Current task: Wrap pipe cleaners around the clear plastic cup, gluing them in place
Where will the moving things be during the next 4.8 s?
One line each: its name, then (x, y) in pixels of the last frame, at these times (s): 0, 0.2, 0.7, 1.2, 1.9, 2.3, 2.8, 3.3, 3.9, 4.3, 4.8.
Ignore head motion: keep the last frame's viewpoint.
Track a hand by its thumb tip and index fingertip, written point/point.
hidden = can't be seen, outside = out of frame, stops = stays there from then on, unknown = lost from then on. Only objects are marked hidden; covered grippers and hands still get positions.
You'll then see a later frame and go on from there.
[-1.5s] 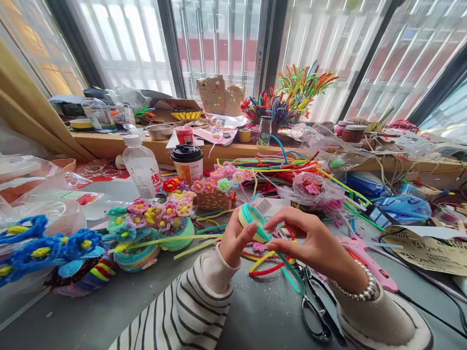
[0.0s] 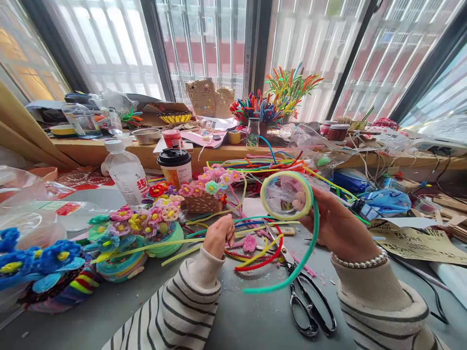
clear plastic cup wrapped with yellow and green pipe cleaners: (286, 196) (293, 193) (290, 193) (284, 195) (273, 206) (256, 225) (252, 228) (248, 218) (234, 206) (229, 199) (231, 201)
left hand: (237, 214)/(228, 236) (247, 222)/(236, 229) (254, 228)/(239, 221) (250, 228)/(241, 220) (238, 216)/(241, 226) (239, 219)/(264, 226) (240, 222)/(257, 226) (233, 213)/(248, 211) (217, 207)/(234, 203) stops
right hand: (307, 190)/(300, 191) (316, 186)/(307, 187) (311, 186)/(304, 185) (303, 190)/(299, 187) (286, 206)/(284, 210) (262, 237)/(266, 238) (266, 245)/(264, 239) (291, 206)/(282, 212) (304, 208)/(297, 212) (304, 206)/(306, 216) (297, 222)/(316, 243)

